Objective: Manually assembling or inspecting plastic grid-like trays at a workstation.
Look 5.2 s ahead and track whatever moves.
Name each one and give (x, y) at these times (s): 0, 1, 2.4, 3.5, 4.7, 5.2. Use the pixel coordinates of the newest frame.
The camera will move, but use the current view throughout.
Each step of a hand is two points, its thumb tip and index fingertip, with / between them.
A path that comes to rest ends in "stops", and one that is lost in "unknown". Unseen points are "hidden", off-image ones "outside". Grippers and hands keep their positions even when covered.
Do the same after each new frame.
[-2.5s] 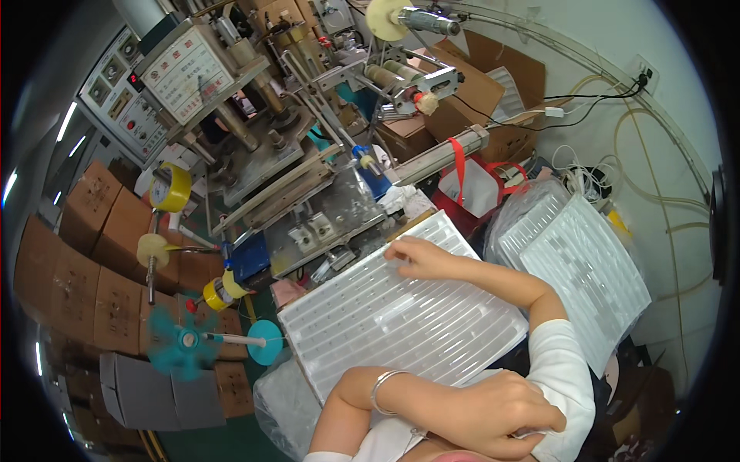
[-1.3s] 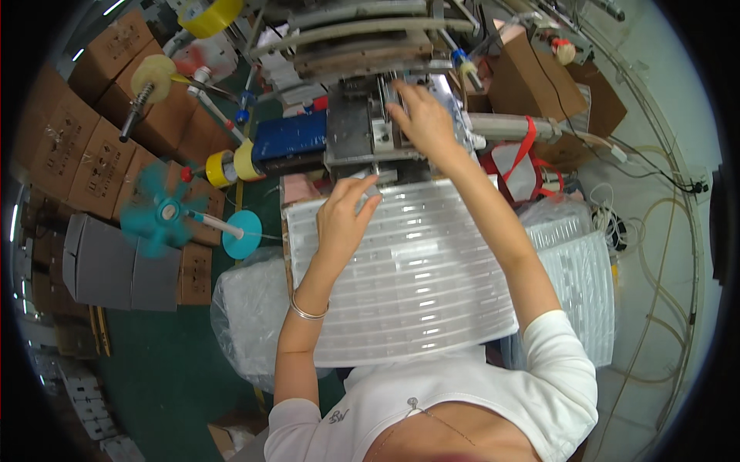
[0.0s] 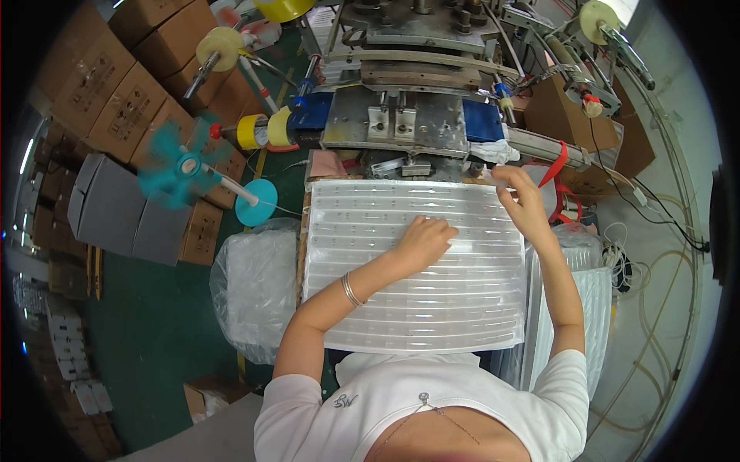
clear plastic tube: (402, 102) (391, 312) hidden hidden hidden hidden
clear plastic tube: (499, 182) (441, 89) (395, 89) (463, 234) hidden hidden
clear plastic tube: hidden hidden (480, 146) (446, 99) (412, 84) (423, 194)
clear plastic tube: hidden hidden hidden (472, 230) (466, 133) (425, 91)
left hand: (445, 244)/(452, 233) (394, 322)/(396, 325) (412, 129)/(404, 111) (460, 240)/(460, 227) (422, 105)/(412, 92) (439, 198)/(434, 173)
right hand: (499, 187)/(494, 174) (452, 105)/(460, 88) (485, 160)/(484, 143) (487, 233)/(479, 225) (472, 139)/(474, 125) (442, 102)/(447, 86)

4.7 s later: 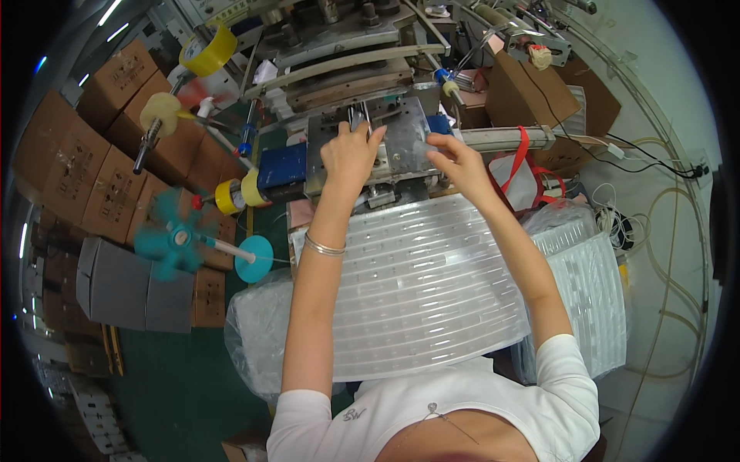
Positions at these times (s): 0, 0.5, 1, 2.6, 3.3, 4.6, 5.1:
clear plastic tube: (360, 119) (394, 219) (466, 245) hidden hidden hidden hidden
clear plastic tube: (425, 149) (378, 120) (386, 127) (394, 207) hidden hidden hidden
clear plastic tube: hidden hidden (483, 243) (384, 110) (391, 129) (373, 121) (278, 266)
clear plastic tube: hidden hidden hidden hidden (388, 186) (409, 137) (352, 136)
left hand: (374, 136)/(362, 126) (409, 219)/(399, 197) (460, 264)/(463, 251) (401, 218)/(394, 201) (490, 244)/(493, 230) (383, 142)/(375, 128) (275, 266)/(273, 259)
right hand: (427, 156)/(426, 141) (391, 129)/(392, 111) (493, 249)/(484, 246) (381, 125)/(383, 112) (415, 179)/(411, 168) (418, 139)/(422, 127) (387, 130)/(394, 115)

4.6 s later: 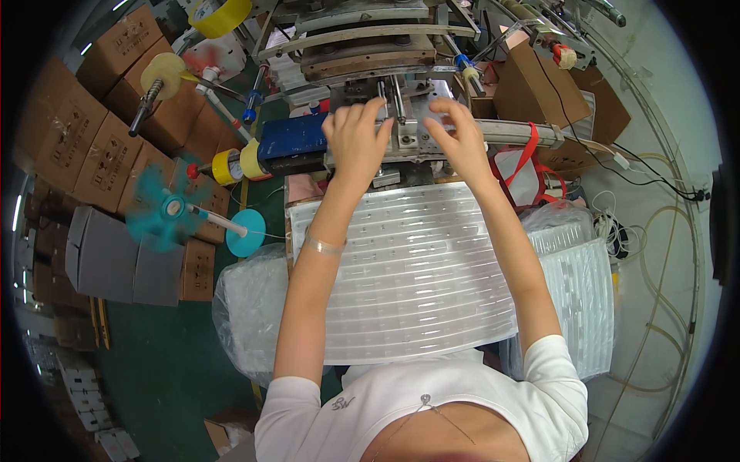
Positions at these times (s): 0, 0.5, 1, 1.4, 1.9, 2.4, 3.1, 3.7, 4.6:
clear plastic tube: (383, 98) (270, 244) (255, 269) (272, 241) hidden hidden hidden hidden hidden
clear plastic tube: (431, 117) (366, 110) (386, 119) (386, 119) (386, 119) (335, 164) (311, 272) hidden hidden
clear plastic tube: hidden hidden (304, 282) (299, 287) (391, 188) (391, 95) (383, 118) (383, 118) (332, 192)
clear plastic tube: hidden hidden hidden hidden hidden hidden (339, 275) (412, 206) (394, 100)
left hand: (391, 122)/(383, 107) (267, 244)/(265, 236) (244, 265)/(245, 259) (275, 240)/(277, 231) (340, 169)/(341, 142) (348, 169)/(341, 147) (308, 283)/(310, 269) (329, 255)/(324, 240) (345, 199)/(336, 181)
right hand: (428, 122)/(434, 110) (396, 110)/(404, 95) (313, 291)/(301, 283) (307, 293)/(298, 288) (390, 186)/(390, 176) (394, 106)/(393, 95) (357, 282)/(345, 277) (409, 216)/(402, 205) (394, 112)/(397, 94)

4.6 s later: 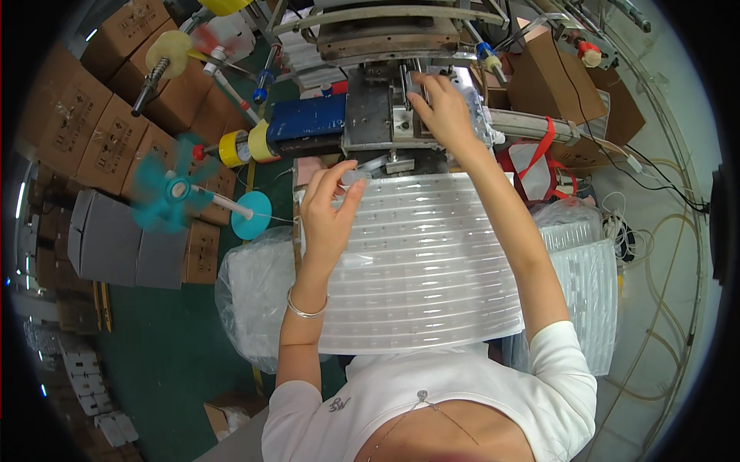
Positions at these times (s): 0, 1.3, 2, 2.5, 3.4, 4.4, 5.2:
clear plastic tube: (353, 177) (367, 252) hidden hidden hidden hidden hidden
clear plastic tube: (414, 84) (383, 97) (381, 158) (324, 206) hidden hidden hidden
clear plastic tube: hidden (445, 171) (416, 82) (411, 81) (411, 81) (368, 189) (398, 248)
clear plastic tube: hidden hidden hidden hidden (436, 195) (418, 82) (426, 99)
left hand: (361, 184)/(352, 165) (366, 271)/(372, 253) (391, 162)/(384, 143) (317, 194)/(331, 193) (360, 211)/(365, 199) (376, 198)/(368, 176) (399, 262)/(401, 249)
right hand: (413, 97)/(417, 79) (443, 177)/(440, 166) (414, 94)/(414, 85) (430, 173)/(429, 151) (421, 203)/(418, 190) (416, 94)/(420, 80) (433, 225)/(425, 212)

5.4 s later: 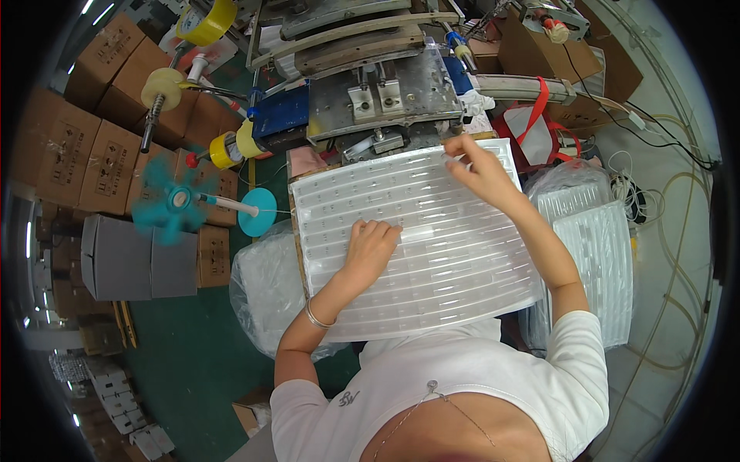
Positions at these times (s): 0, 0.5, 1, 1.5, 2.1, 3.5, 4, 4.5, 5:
clear plastic tube: (379, 73) (339, 64) (290, 159) (287, 260) hidden hidden hidden hidden hidden
clear plastic tube: (452, 156) (453, 103) (390, 55) (385, 66) (385, 66) (412, 210) (421, 227) hidden hidden
clear plastic tube: hidden hidden hidden hidden (446, 168) (389, 60) stops
left hand: (391, 248)/(398, 230) (371, 104)/(355, 85) (300, 161)/(300, 156) (293, 254)/(295, 253) (287, 235)/(288, 232) (419, 217)/(411, 203) (416, 238)/(422, 229) (434, 236)/(439, 225) (431, 240)/(434, 230)
right hand: (450, 168)/(448, 156) (458, 118)/(458, 96) (391, 69)/(389, 58) (421, 164)/(412, 154) (447, 181)/(443, 167) (418, 85)/(422, 60) (464, 233)/(454, 232) stops

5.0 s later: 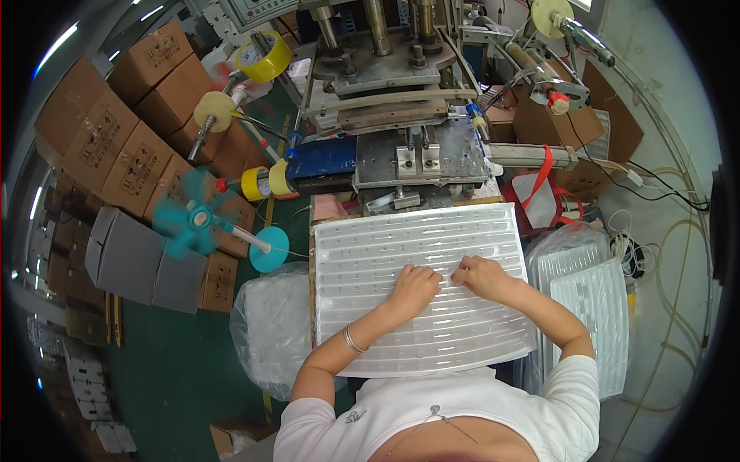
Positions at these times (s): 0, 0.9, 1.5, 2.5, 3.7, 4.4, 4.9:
clear plastic tube: (416, 136) (416, 136) (410, 212) hidden hidden hidden hidden
clear plastic tube: (449, 281) (461, 173) (419, 126) (414, 137) (414, 216) (467, 270) (476, 268)
clear plastic tube: hidden hidden hidden (460, 241) (414, 121) (424, 134) (424, 134)
clear plastic tube: hidden hidden hidden hidden hidden (486, 270) (496, 189)
left hand: (435, 291)/(438, 282) (392, 164)/(381, 146) (421, 214)/(410, 204) (420, 228)/(420, 228) (419, 217)/(412, 203) (459, 280)/(466, 267) (464, 280)/(479, 266)
right hand: (464, 283)/(459, 281) (467, 192)/(463, 175) (417, 131)/(417, 122) (465, 251)/(459, 236) (413, 129)/(415, 126) (494, 274)/(490, 271) (493, 197)/(495, 189)

